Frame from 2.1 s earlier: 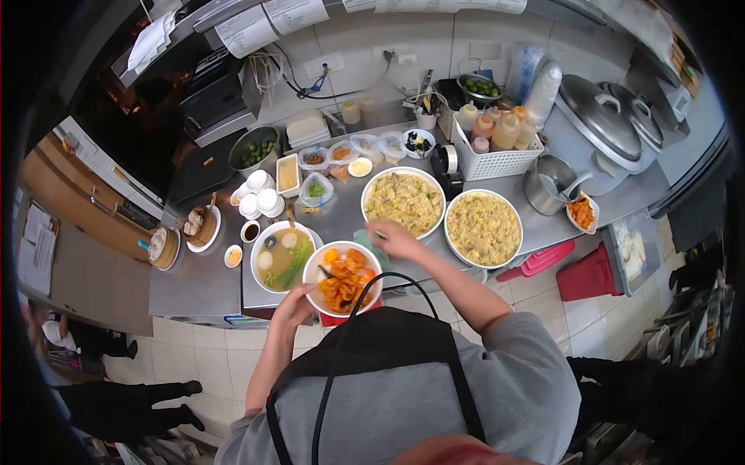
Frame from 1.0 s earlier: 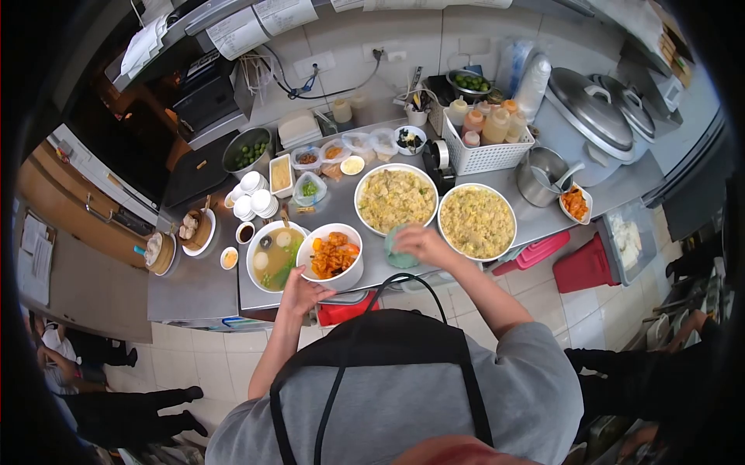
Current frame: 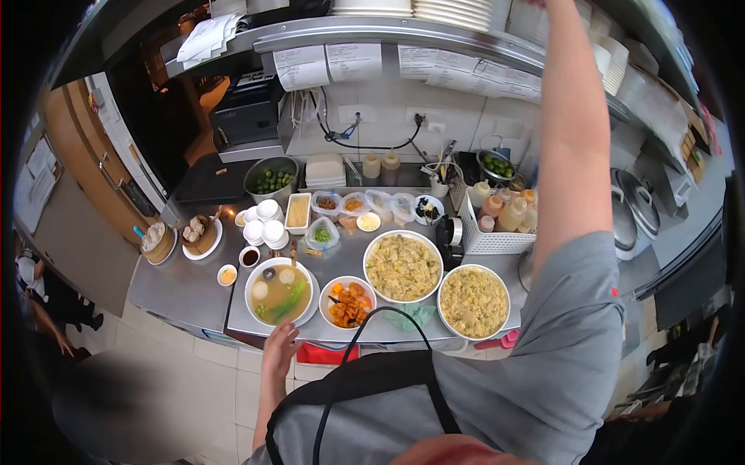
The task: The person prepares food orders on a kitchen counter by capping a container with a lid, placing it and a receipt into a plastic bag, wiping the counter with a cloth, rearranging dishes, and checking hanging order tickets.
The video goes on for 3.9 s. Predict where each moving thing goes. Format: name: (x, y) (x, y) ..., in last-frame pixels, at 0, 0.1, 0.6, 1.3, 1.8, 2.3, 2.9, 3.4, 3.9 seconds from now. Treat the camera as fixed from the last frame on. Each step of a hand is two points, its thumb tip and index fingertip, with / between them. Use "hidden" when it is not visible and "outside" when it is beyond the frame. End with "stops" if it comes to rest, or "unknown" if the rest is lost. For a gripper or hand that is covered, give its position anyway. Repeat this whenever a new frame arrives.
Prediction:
left hand: (283, 328)/(287, 321) (278, 328)/(282, 323) (308, 309)/(309, 305) (324, 294)/(321, 287) (338, 290)/(336, 273) (339, 277)/(341, 275) (361, 265)/(362, 256) (440, 257)/(440, 256) (332, 276)/(331, 273)
right hand: (517, 1)/(522, 4) (516, 23)/(520, 27) (597, 25)/(595, 19) (366, 283)/(368, 282) (370, 283)/(364, 272) (367, 276)/(362, 271) (542, 270)/(544, 259) (566, 344)/(569, 339) (408, 301)/(407, 304)

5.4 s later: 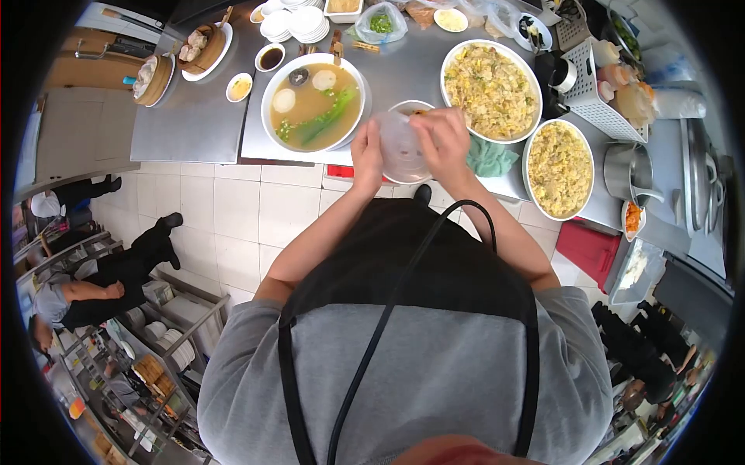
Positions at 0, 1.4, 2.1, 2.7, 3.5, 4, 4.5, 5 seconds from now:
clear round plastic lid: (399, 145) (365, 151) (360, 152) (359, 151) (362, 155) (363, 154) (364, 153) (397, 149)
left hand: (372, 121)/(386, 121) (372, 127)/(377, 128) (365, 128)/(371, 127) (370, 132)/(371, 130) (372, 130)/(376, 133) stops
right hand: (417, 123)/(417, 116) (445, 114)/(440, 95) (416, 99)/(407, 96) (463, 95)/(463, 83) (492, 167)/(491, 159) (507, 176)/(509, 174) (496, 187)/(501, 168) (452, 161)/(453, 143)

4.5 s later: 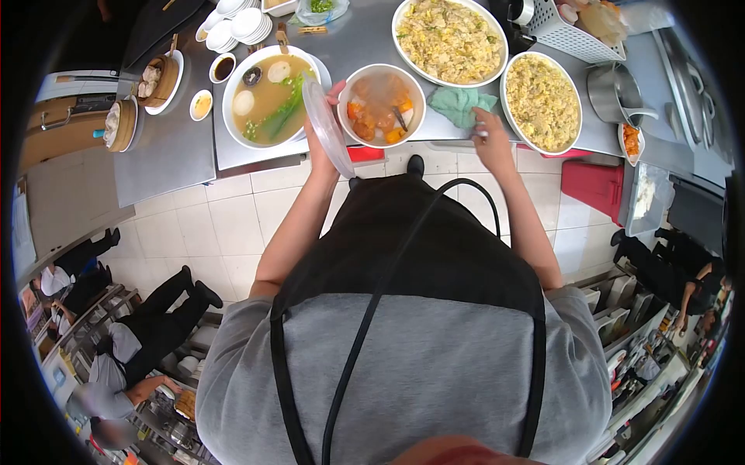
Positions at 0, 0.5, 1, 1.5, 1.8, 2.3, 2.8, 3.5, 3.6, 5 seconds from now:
white takeout container of orange food: (381, 106) (380, 106) (380, 106) (380, 106) (380, 106) (384, 119) (377, 86) stops
clear round plastic lid: (328, 128) (362, 116) (489, 90) (385, 107) (378, 104) (384, 118) (378, 81) stops
left hand: (330, 102)/(335, 104) (321, 100)/(338, 101) (305, 124)/(317, 106) (330, 106)/(336, 95) (339, 100)/(339, 89) (360, 85)/(361, 87) (505, 59)/(502, 56) (526, 48)/(516, 46) (521, 44)/(515, 42) (360, 55)/(352, 65)
right hand: (480, 132)/(480, 111) (418, 109)/(414, 90) (523, 80)/(511, 66) (425, 83)/(423, 77) (406, 81)/(408, 72) (400, 82)/(403, 85) (535, 31)/(538, 36) (544, 162)/(543, 162) (544, 160)/(543, 160) (424, 118)/(424, 106)

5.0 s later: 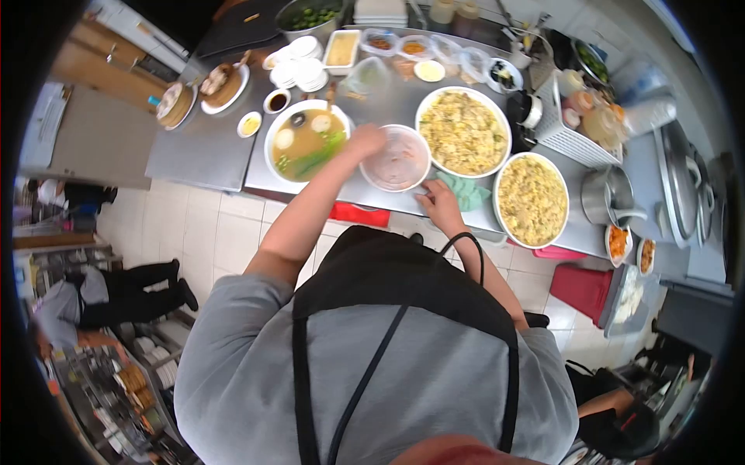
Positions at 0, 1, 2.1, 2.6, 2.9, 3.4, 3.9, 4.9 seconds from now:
red takeout bag: hidden hidden hidden hidden hidden (341, 207) (344, 208) (291, 287)
left hand: (385, 131)/(378, 137) (533, 143)/(527, 150) (385, 124)/(386, 120) (274, 238)/(312, 209) (146, 381)/(162, 379) (198, 317)/(208, 296) (241, 291)/(260, 272) (225, 259)/(231, 250)
right hand: (421, 195)/(424, 186) (525, 243)/(525, 244) (403, 196)/(414, 191) (467, 193)/(460, 186) (359, 243)/(356, 238) (349, 209)/(352, 210) (351, 204)/(353, 202) (346, 280)/(343, 265)

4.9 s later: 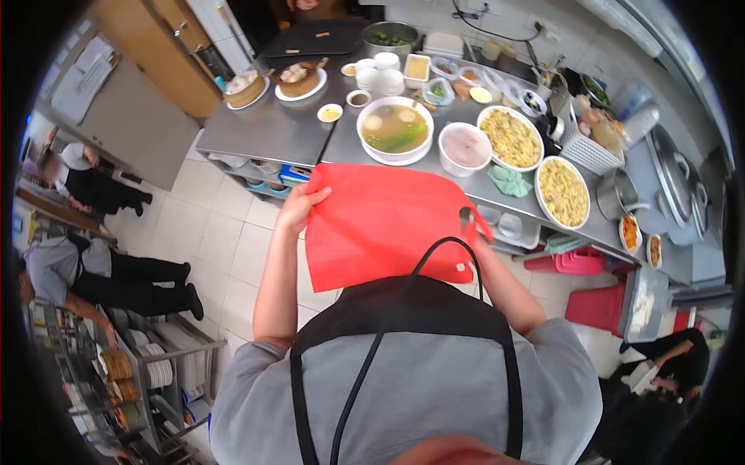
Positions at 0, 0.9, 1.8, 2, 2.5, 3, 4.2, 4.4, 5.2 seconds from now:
white takeout container of orange food: (463, 151) (463, 151) (463, 151) (463, 151) (465, 152) (346, 223) (266, 116) (257, 112) (257, 112)
clear round plastic lid: (466, 145) (466, 145) (466, 145) (466, 145) (468, 148) (361, 216) (267, 115) (249, 110) (249, 110)
red takeout bag: (390, 226) (384, 209) (368, 246) (358, 260) (330, 259) (306, 254) (268, 126) stops
left hand: (326, 189)/(330, 186) (319, 248)/(310, 238) (311, 255)/(317, 252) (299, 249)/(306, 243) (293, 254)/(302, 238) (282, 228)/(290, 210) (201, 133)/(203, 121) (199, 151)/(201, 151) (197, 166)/(196, 167)
right hand: (446, 218)/(440, 209) (445, 182)/(444, 183) (349, 240)/(349, 234) (366, 276)/(364, 273) (479, 159)/(479, 156) (372, 217)/(367, 201) (263, 104)/(268, 104) (253, 103)/(259, 102) (255, 99)/(261, 94)

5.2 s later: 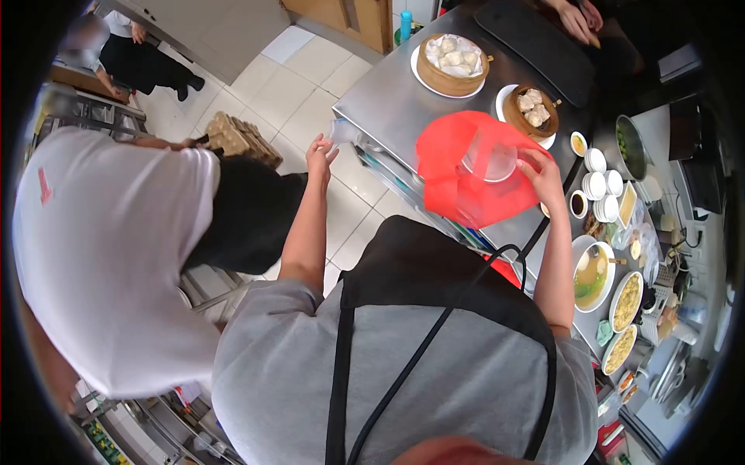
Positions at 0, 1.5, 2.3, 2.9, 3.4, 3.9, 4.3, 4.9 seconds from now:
red takeout bag: (480, 170) (454, 146) (525, 218) (533, 218) stops
white paper receipt: hidden hidden hidden (664, 303) (650, 300) (645, 302) (651, 309) (642, 293)
left hand: (329, 141)/(327, 142) (469, 151)/(484, 125) (645, 268)/(654, 259) (669, 304)/(669, 294) (656, 299)/(653, 291) (649, 302)/(646, 295) (655, 309)/(654, 302) (651, 285)/(648, 280)
right hand: (519, 162)/(523, 152) (446, 165)/(441, 144) unknown

